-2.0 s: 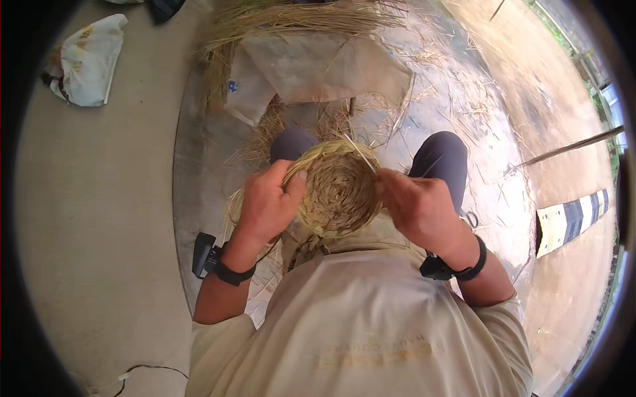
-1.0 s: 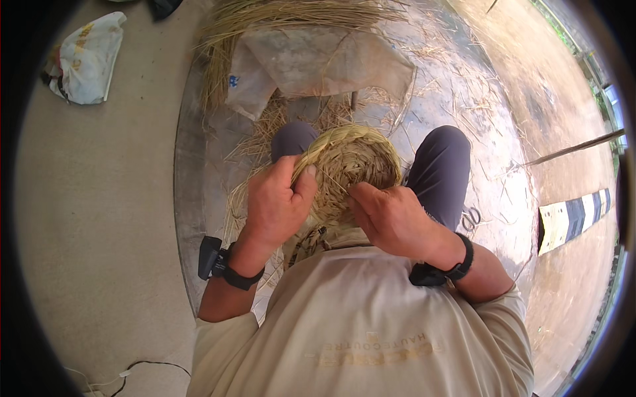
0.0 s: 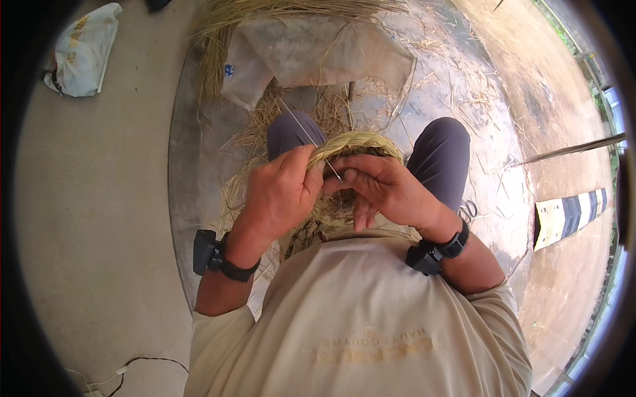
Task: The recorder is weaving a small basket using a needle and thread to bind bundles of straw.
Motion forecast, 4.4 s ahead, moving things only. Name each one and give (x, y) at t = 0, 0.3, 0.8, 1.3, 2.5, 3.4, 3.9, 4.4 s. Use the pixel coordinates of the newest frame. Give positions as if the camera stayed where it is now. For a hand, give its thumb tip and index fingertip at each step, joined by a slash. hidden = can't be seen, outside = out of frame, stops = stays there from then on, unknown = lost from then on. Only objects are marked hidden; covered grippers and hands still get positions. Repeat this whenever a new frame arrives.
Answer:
small woven straw basket: (352, 151) (349, 173) (368, 191) (319, 185) (331, 190) (334, 191) (337, 192) (323, 190)
long metal needle: (314, 143) (303, 136) (337, 106) hidden (369, 171) (379, 166) (395, 96) (479, 95)
left hand: (314, 162)/(312, 148) (309, 160)/(305, 143) (338, 173)/(340, 157) (293, 170)/(293, 156) (301, 175)/(321, 147) (305, 175)/(324, 148) (315, 176)/(325, 155) (300, 165)/(305, 153)
right hand: (351, 174)/(334, 168) (390, 218)/(378, 208) (340, 128)/(344, 133) (461, 95)/(439, 85) (370, 182)/(375, 181) (380, 152)/(376, 164) (392, 101)/(396, 106) (474, 104)/(464, 107)

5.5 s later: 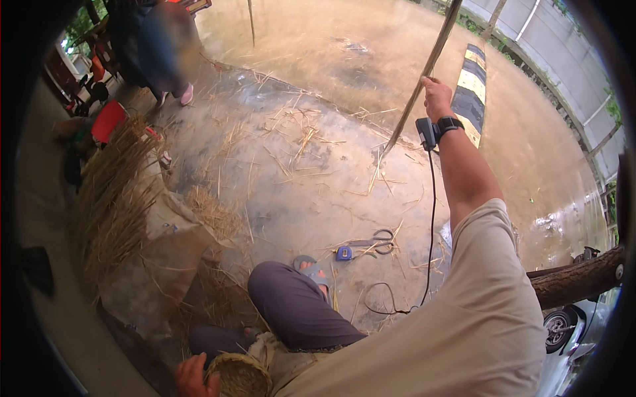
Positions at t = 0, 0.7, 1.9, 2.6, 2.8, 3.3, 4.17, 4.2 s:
small woven straw basket: (240, 377) (243, 379) (241, 377) (228, 390) stops
long metal needle: hidden hidden hidden (431, 152) (426, 172) (399, 247) (409, 226) (408, 225)
long strand of thread: hidden hidden (429, 85) (450, 110) (418, 199) (343, 308) (327, 329) (325, 329)
left hand: (215, 373)/(204, 355) (222, 373)/(212, 356) (222, 375)/(213, 355) (252, 388)/(242, 371) (283, 359)/(275, 341) (295, 358)/(293, 352) (272, 378)/(272, 377) (271, 378)/(271, 377)
right hand: (421, 76)/(423, 78) (409, 74)/(410, 79) (420, 88)/(418, 88) (419, 171)/(413, 173) (381, 245)/(375, 242) (383, 268)/(381, 266) (387, 246)/(390, 232) (386, 245)/(389, 232)

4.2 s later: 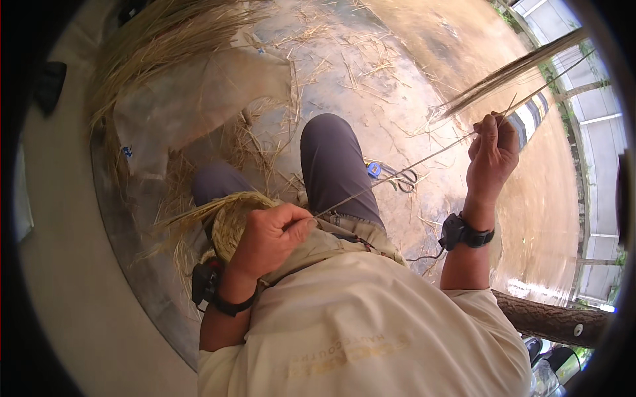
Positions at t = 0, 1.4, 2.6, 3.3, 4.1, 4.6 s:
long metal needle: (506, 111) hidden hidden (355, 193) (315, 207) (368, 199)
long strand of thread: (422, 160) (379, 186) hidden (305, 184) (325, 178) (315, 190)
left hand: (309, 221)/(308, 220) (235, 285)/(231, 287) (144, 251)/(139, 244) (270, 243)/(239, 192) (283, 246)/(247, 190) (227, 232)/(182, 179)
right hand: (489, 117)/(488, 114) (443, 131)/(443, 129) (409, 183)/(412, 187) (352, 190)/(329, 177) (315, 202)/(300, 205) (367, 181)/(351, 184)

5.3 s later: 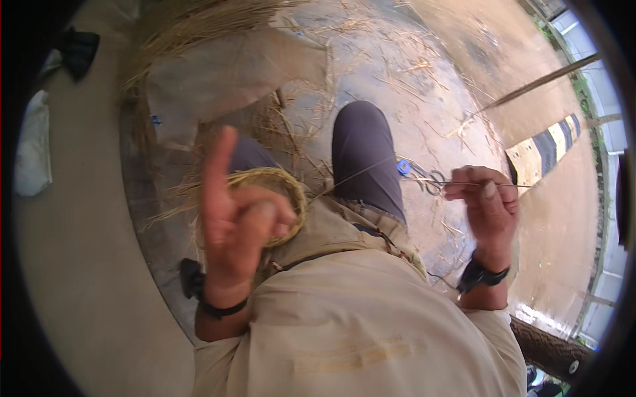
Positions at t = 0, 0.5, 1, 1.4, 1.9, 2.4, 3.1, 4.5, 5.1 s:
long metal needle: (482, 184) (380, 180) (374, 182) (374, 183) (377, 184) (380, 185) (385, 202) (494, 154) (533, 164)
long strand of thread: (363, 172) (324, 194) (332, 191) (327, 203) (325, 206) (327, 202) (348, 180) (361, 189) (348, 183)
left hand: (263, 209)/(225, 133) (310, 229)/(271, 157) (313, 225)/(278, 157) (313, 222)/(279, 156) (312, 221)/(280, 157) (312, 222)/(280, 158) (314, 220)/(286, 158) (258, 203)/(257, 202) (167, 201)/(167, 203)
right hand: (486, 183)/(460, 173) (395, 173)/(368, 162) (386, 176)/(362, 165) (385, 176)/(362, 166) (388, 179)/(364, 166) (390, 182)/(367, 167) (382, 206)/(363, 189) (509, 150)/(496, 125) (547, 158)/(544, 145)

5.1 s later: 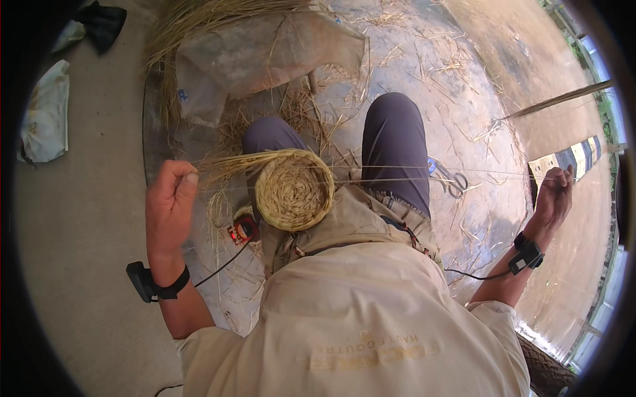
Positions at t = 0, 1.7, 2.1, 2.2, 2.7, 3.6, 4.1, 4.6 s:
small woven straw basket: (294, 191) (294, 191) (294, 191) (294, 191) (294, 191) (294, 191) (297, 183) (329, 186)
long metal needle: (556, 179) hidden hidden hidden (395, 144) (349, 165) (401, 163) (403, 161)
long strand of thread: (383, 173) hidden hidden (412, 180) (370, 149) (365, 122) (380, 132) (388, 126)
left hand: (192, 173)/(191, 175) (106, 170)/(108, 172) (210, 81)/(208, 73) (314, 105)/(313, 92) (351, 159)/(350, 150) (333, 191)/(327, 187) (279, 163)/(268, 155) (316, 196)/(315, 183)

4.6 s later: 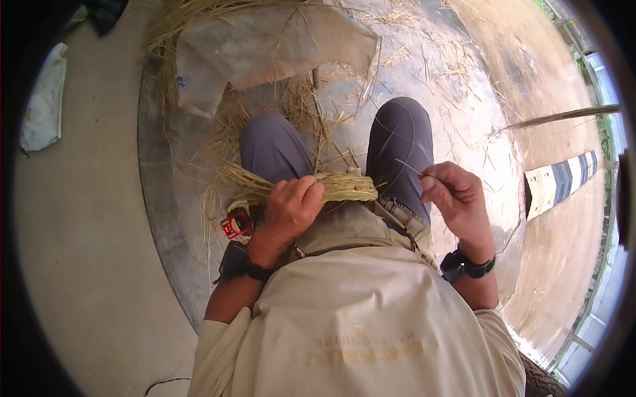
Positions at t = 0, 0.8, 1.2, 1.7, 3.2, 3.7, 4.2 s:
long metal needle: (415, 171) (401, 166) (403, 173) (430, 163) (358, 170) (338, 159) (342, 160)
long strand of thread: (402, 134) (400, 141) (386, 129) (387, 124) (389, 133) stops
left hand: (318, 198)/(320, 185) (328, 176)/(328, 173) (319, 145)/(322, 148) (311, 144)/(316, 141) (324, 156)/(328, 159) (336, 165)/(339, 167) (339, 175)/(345, 171)
right hand: (427, 181)/(425, 180) (409, 175)/(409, 176) (412, 161)/(410, 163) (434, 149)/(430, 152) (367, 180)/(358, 164) (359, 186)/(341, 153) (378, 188)/(347, 151)

